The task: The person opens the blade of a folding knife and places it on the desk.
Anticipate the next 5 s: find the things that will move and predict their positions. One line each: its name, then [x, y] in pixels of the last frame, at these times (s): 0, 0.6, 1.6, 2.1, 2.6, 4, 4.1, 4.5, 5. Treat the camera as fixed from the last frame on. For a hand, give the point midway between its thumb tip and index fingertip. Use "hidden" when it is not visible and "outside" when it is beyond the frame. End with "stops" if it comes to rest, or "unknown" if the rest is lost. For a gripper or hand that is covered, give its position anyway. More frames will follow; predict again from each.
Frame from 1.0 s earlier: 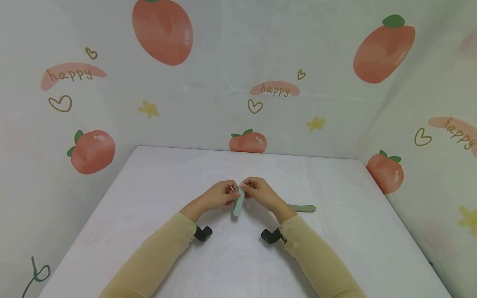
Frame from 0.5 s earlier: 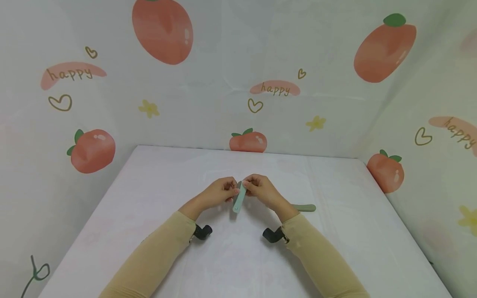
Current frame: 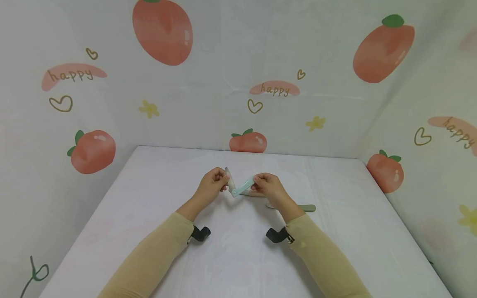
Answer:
mint green folding knife: [238, 190] [238, 191] [239, 201] [239, 193] [238, 175] [235, 184] [235, 185] [233, 191] [229, 197]
left hand: [225, 179] [223, 180] [222, 189] [220, 184] [216, 172] [212, 183] [211, 184] [210, 191] [206, 197]
right hand: [251, 179] [252, 180] [250, 188] [252, 181] [257, 170] [255, 182] [254, 183] [253, 190] [250, 199]

